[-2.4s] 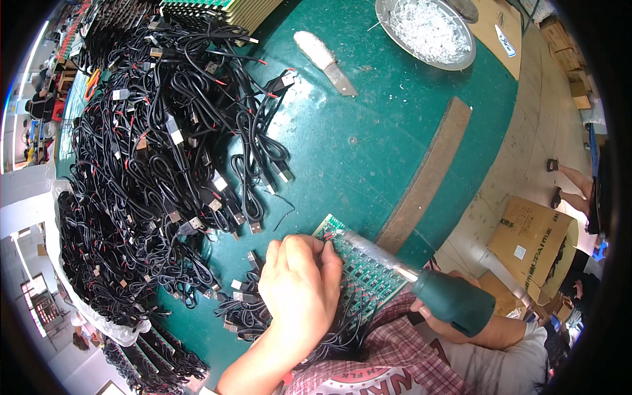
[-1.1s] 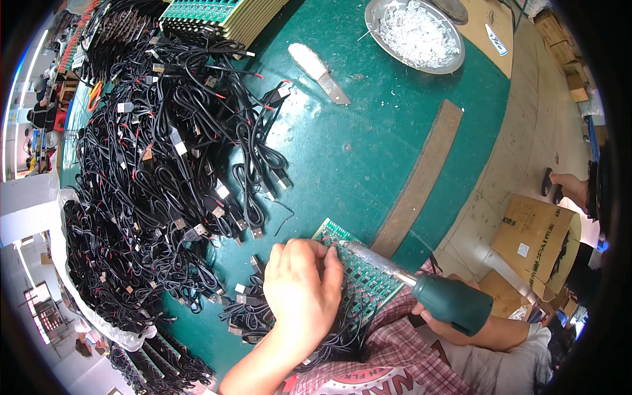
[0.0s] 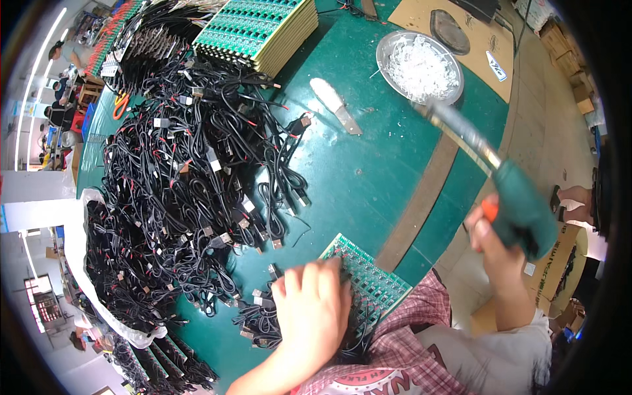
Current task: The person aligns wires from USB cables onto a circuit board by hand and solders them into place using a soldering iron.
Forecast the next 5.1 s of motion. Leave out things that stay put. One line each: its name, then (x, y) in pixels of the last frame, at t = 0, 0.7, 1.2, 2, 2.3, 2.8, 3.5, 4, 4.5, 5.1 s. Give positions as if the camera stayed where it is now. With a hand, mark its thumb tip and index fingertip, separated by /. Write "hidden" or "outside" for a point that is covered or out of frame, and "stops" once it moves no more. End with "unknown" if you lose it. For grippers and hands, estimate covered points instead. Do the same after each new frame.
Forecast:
green soldering gun: (506, 183) (482, 230) (452, 261) (439, 307) (436, 307) (439, 305) (439, 309) (438, 310) (444, 303) (476, 257)
black USB cable: hidden (258, 135) (365, 347) (353, 342) (353, 342) (353, 340) (354, 342) (354, 343) (352, 341) hidden
black USB cable: hidden (299, 132) (299, 132) (299, 132) (299, 132) (299, 132) (299, 132) (299, 132) (299, 132) (348, 134)
left hand: (341, 284)/(333, 268) (242, 99)/(244, 97) (357, 336)/(362, 329) (341, 267)/(330, 272) (341, 266)/(329, 271) (340, 266)/(329, 272) (346, 268)/(334, 273) (346, 269)/(334, 273) (344, 269)/(333, 272) (350, 139)/(342, 120)
right hand: (474, 223)/(482, 196) (457, 269)/(464, 242) (434, 296)/(430, 295) (430, 323)/(426, 320) (429, 322)/(425, 321) (429, 324)/(426, 322) (431, 327)/(427, 325) (430, 327)/(426, 325) (427, 325)/(425, 315) (450, 291)/(452, 281)

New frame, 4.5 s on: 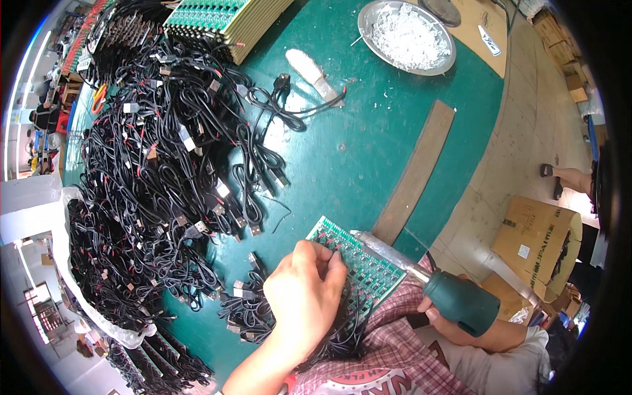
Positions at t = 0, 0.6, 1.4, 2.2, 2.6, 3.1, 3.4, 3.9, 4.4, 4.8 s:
green soldering gun: (440, 289) (474, 241) (433, 292) (438, 294) (438, 298) (437, 297) (435, 297) (440, 297) (437, 297) (434, 297)
black USB cable: (275, 107) (331, 108) (349, 320) (350, 322) stops
left hand: (332, 256)/(320, 260) (333, 113)/(323, 92) (330, 260)/(320, 263) (331, 266)/(323, 266) (336, 260)/(325, 263) unknown
right hand: (423, 313)/(421, 302) (448, 277)/(449, 267) (422, 308)/(419, 307) (429, 313)/(426, 311) (430, 314)/(426, 313) (430, 313)/(426, 311) (429, 312)/(425, 312) (430, 313)/(426, 312) (429, 314)/(426, 313) (426, 317)/(424, 313)

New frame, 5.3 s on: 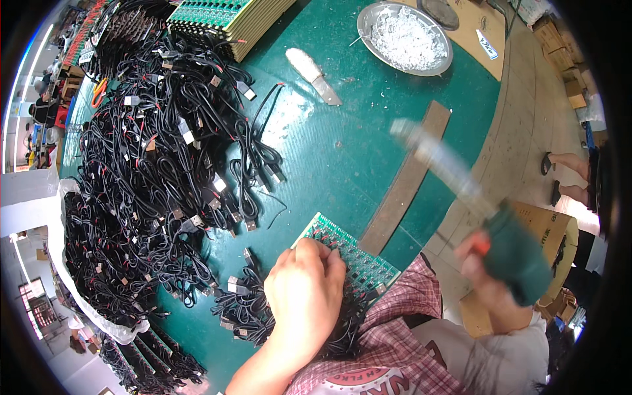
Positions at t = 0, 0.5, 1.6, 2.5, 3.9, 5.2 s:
green soldering gun: (499, 225) (435, 288) (430, 293) (428, 298) (432, 302) (418, 219)
right hand: (463, 253)/(465, 247) (423, 307)/(422, 303) (422, 315)/(418, 314) (423, 320)/(419, 314) (421, 317)/(417, 313) (391, 284)/(391, 253)

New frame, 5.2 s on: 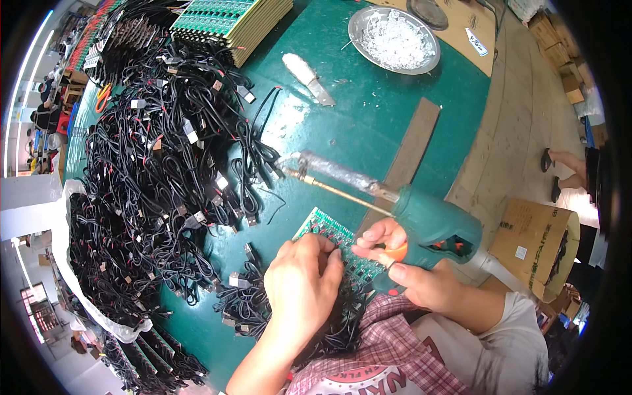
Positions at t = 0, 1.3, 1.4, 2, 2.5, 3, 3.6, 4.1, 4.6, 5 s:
green soldering gun: (413, 210) (422, 282) (422, 284) (421, 287) (419, 287) (430, 280) (418, 272) (428, 259) (441, 252) (388, 253)
black USB cable: (346, 314) (347, 315) (347, 316) (350, 317) (350, 317) (349, 317) (343, 315) (331, 312) (331, 312) hidden
black USB cable: (260, 158) (260, 158) (260, 158) (260, 158) (260, 158) (260, 158) (260, 158) (260, 158) (215, 192) (364, 305)
left hand: (334, 254)/(323, 252) (321, 253)/(312, 249) (324, 252)/(314, 248) (325, 246)/(315, 246) (325, 246)/(315, 247) (327, 245)/(316, 247) (325, 245)/(314, 246) (255, 184)/(256, 164) (203, 169)/(201, 162) (372, 300)/(361, 297)
right hand: (388, 275)/(387, 244) (417, 303)/(413, 299) (418, 303)/(414, 299) (416, 306)/(414, 300) (412, 313)/(413, 296) (419, 314)/(414, 292) (409, 303)/(407, 289) (414, 301)/(412, 288) (416, 293)/(416, 281) (377, 307)/(383, 265)

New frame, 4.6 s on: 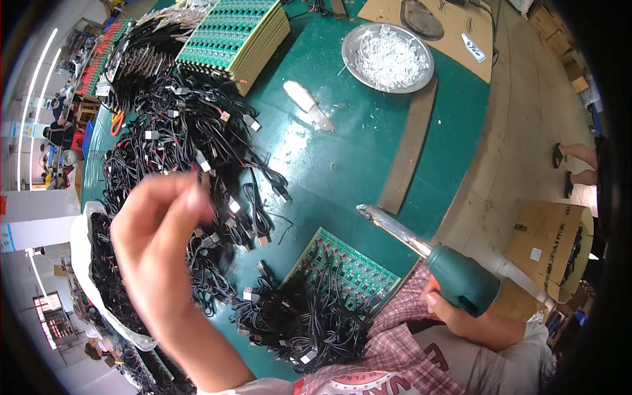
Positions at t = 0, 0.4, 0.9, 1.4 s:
green soldering gun: (442, 263) (388, 267) (394, 267) (421, 256)
black USB cable: (223, 222) (367, 317) (373, 314) (337, 338)
left hand: (210, 208)/(208, 200) (373, 312)/(363, 309) (379, 315)/(371, 312) (314, 340)/(307, 336)
right hand: (419, 303)/(419, 291) (379, 318)/(383, 279) (386, 311)/(389, 290) (405, 308)/(402, 290)

